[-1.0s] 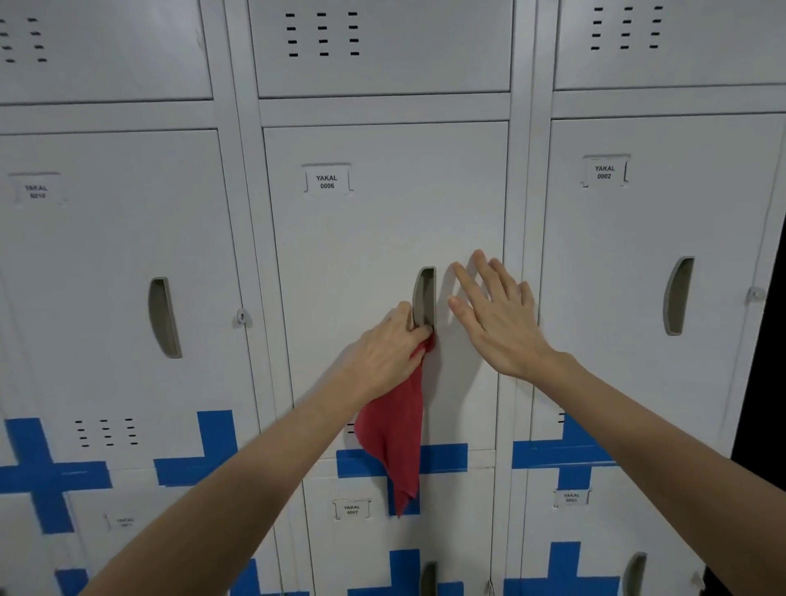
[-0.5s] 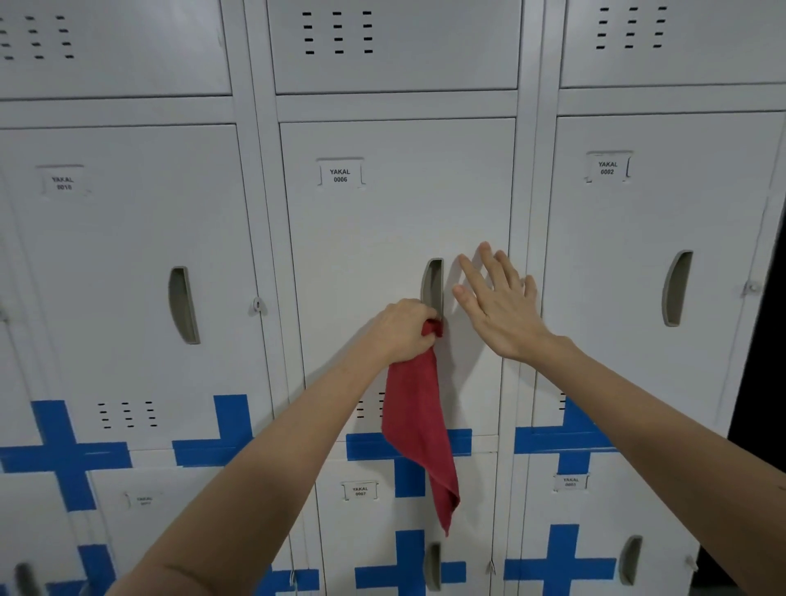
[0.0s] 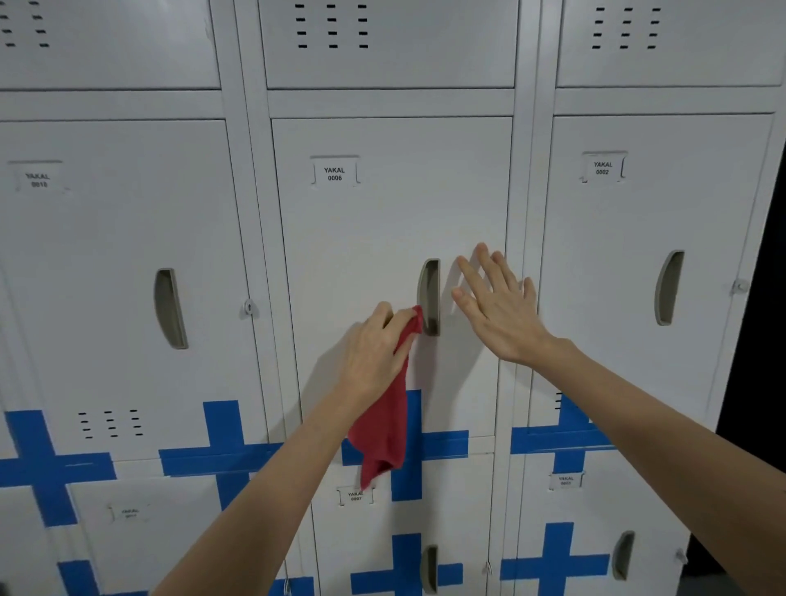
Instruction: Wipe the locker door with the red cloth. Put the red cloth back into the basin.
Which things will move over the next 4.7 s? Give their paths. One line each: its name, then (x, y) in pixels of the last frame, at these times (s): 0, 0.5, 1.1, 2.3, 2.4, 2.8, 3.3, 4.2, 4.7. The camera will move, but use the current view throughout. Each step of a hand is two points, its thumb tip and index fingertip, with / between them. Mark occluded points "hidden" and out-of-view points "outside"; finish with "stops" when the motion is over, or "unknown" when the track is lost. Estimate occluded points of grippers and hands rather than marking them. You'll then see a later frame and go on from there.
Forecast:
red cloth: (386, 412) (422, 416) (393, 412) (456, 388) (441, 398) (460, 338) (462, 377) (263, 493) outside
left hand: (410, 335)/(409, 319) (434, 333)/(433, 325) (426, 338)/(437, 323) (432, 297)/(410, 281) (434, 293)/(415, 289) (387, 326)/(367, 286) (385, 334)/(364, 295) (263, 461)/(265, 474) outside
right hand: (457, 289)/(463, 254) (459, 287)/(464, 254) (457, 287)/(464, 254) (423, 356)/(439, 306) (422, 345)/(437, 315) (451, 287)/(452, 244) (464, 340)/(457, 296) (271, 449)/(278, 456) outside

